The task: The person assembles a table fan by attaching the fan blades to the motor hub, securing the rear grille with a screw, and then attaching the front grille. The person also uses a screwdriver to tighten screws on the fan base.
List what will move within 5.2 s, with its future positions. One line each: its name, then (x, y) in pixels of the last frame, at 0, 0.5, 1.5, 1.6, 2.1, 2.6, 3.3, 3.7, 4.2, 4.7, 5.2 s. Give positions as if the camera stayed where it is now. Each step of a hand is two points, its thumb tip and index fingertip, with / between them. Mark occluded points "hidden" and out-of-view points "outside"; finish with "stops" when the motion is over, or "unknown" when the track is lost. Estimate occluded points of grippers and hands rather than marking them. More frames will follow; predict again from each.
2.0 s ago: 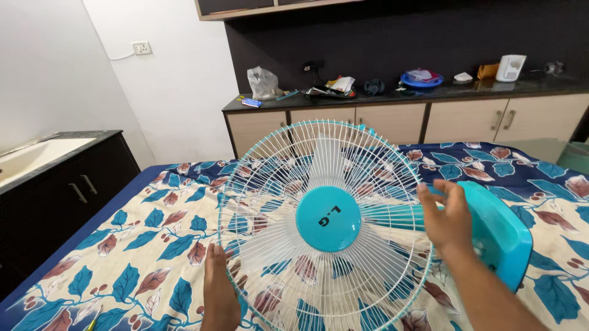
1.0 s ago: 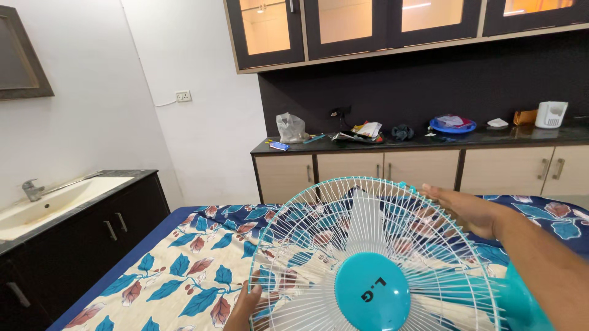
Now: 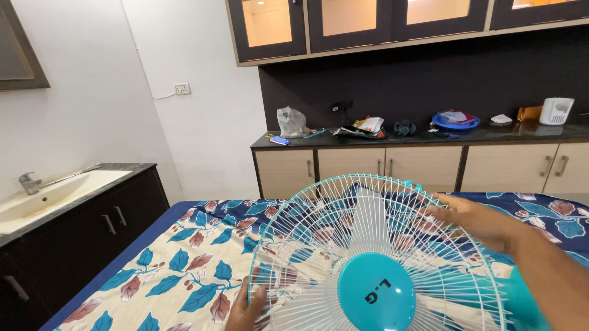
turquoise table fan: (396, 287) (401, 289) (416, 293) (416, 292) (411, 286) (395, 272) (391, 270) (406, 275) (385, 259) (365, 242) (356, 247)
left hand: (261, 284)/(262, 273) outside outside outside outside outside outside outside (279, 313)/(273, 311) (255, 275)/(262, 272) (250, 277)/(256, 275)
right hand: (426, 206)/(429, 199) (489, 288)/(478, 281) outside outside outside outside outside (585, 271)/(529, 270) (568, 242)/(512, 247) (548, 273)/(488, 275) (527, 287)/(476, 286)

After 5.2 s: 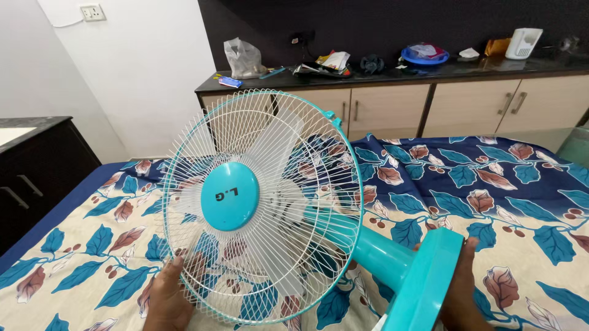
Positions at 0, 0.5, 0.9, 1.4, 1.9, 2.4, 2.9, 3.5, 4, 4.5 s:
turquoise table fan: (299, 213) (287, 217) (295, 234) (295, 234) (295, 234) (295, 234) (295, 234) (295, 234) (286, 226) (283, 232)
yellow screwdriver: outside outside outside outside outside outside outside (483, 286) (447, 274) (431, 307)
left hand: (176, 259)/(187, 253) (180, 286)/(155, 286) outside outside outside outside outside outside outside outside
right hand: (475, 241)/(425, 241) (436, 260)/(428, 259) (486, 330)/(528, 309) (474, 311)/(493, 280) outside outside outside (452, 309)/(461, 293) (409, 297)/(424, 278) (388, 330)/(417, 309)

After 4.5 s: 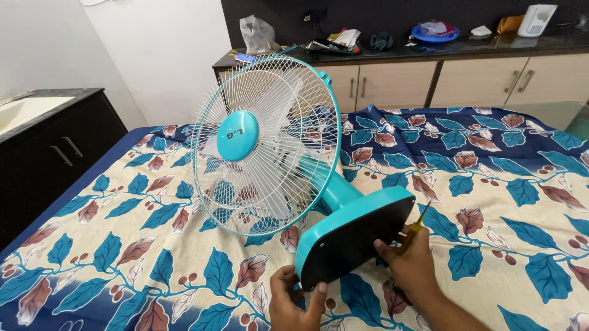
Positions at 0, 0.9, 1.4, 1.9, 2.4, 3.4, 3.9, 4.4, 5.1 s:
yellow screwdriver: (415, 228) (420, 227) (429, 231) (530, 265) (534, 276) outside outside outside (335, 328)
left hand: (321, 285)/(294, 266) (289, 277)/(288, 259) (284, 306)/(263, 286) outside/(181, 328) outside (309, 317)/(292, 284) (315, 323)/(304, 290) (316, 324)/(301, 289) (313, 322)/(298, 289)
right hand: (377, 242)/(403, 230) (409, 229)/(401, 233) (431, 220)/(413, 230) (507, 279)/(540, 268) (529, 284)/(532, 280) outside outside outside (339, 320)/outside

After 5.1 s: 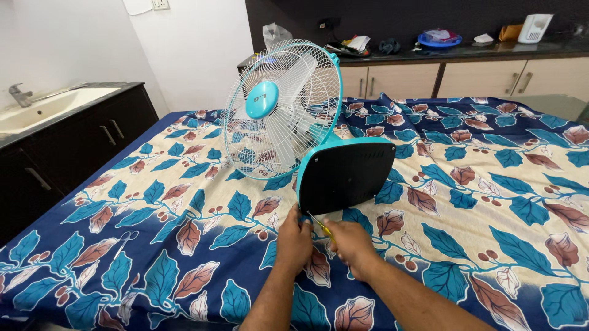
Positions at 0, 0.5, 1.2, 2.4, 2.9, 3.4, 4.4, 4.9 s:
yellow screwdriver: (324, 229) (329, 240) (330, 240) (318, 238) (320, 240) (317, 243) (316, 242) (335, 235)
left hand: (308, 220)/(299, 201) (308, 222)/(300, 203) (317, 218)/(303, 201) (317, 222)/(295, 199) (315, 222)/(289, 201) (314, 222)/(285, 200) (312, 223)/(283, 200) (309, 211)/(288, 207)
right hand: (328, 224)/(325, 238) (321, 233)/(324, 238) (333, 231)/(324, 238) (319, 246)/(322, 237) (324, 249)/(328, 235) (322, 253)/(324, 240) (318, 250)/(322, 233) (338, 234)/(333, 224)

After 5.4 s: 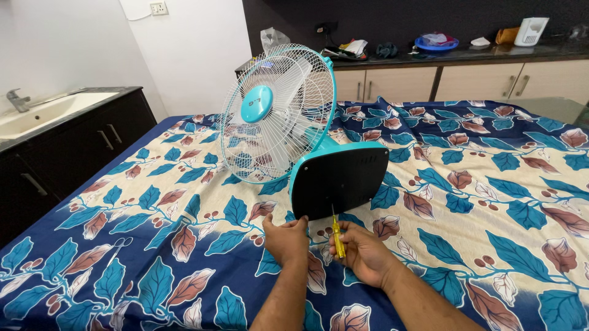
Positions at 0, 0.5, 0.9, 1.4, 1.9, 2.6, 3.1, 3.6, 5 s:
yellow screwdriver: (337, 236) (337, 236) (338, 236) (338, 235) (337, 239) (357, 230) (397, 209) (385, 211) (388, 211)
left hand: (305, 218)/(270, 216) (304, 217)/(273, 208) (306, 216)/(274, 207) (306, 219)/(278, 206) (261, 227)/(254, 213) (264, 243)/(242, 212) (283, 237)/(258, 212) (309, 218)/(286, 197) (307, 209)/(298, 210)
right hand: (342, 236)/(335, 227) (342, 237)/(336, 227) (342, 237)/(336, 227) (342, 235)/(336, 226) (340, 240)/(334, 230) (363, 232)/(354, 222) (399, 211)/(399, 208) (389, 216)/(387, 209) (389, 211)/(391, 216)

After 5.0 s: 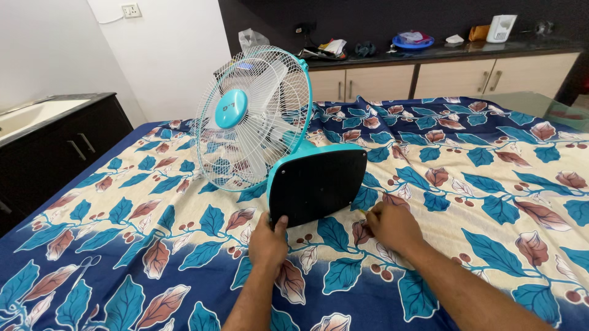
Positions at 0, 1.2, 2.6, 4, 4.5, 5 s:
right hand: (368, 213)/(371, 218) (368, 211)/(370, 206) (376, 204)/(381, 196) (369, 214)/(371, 199) (369, 213)/(369, 200) (366, 215)/(366, 199)

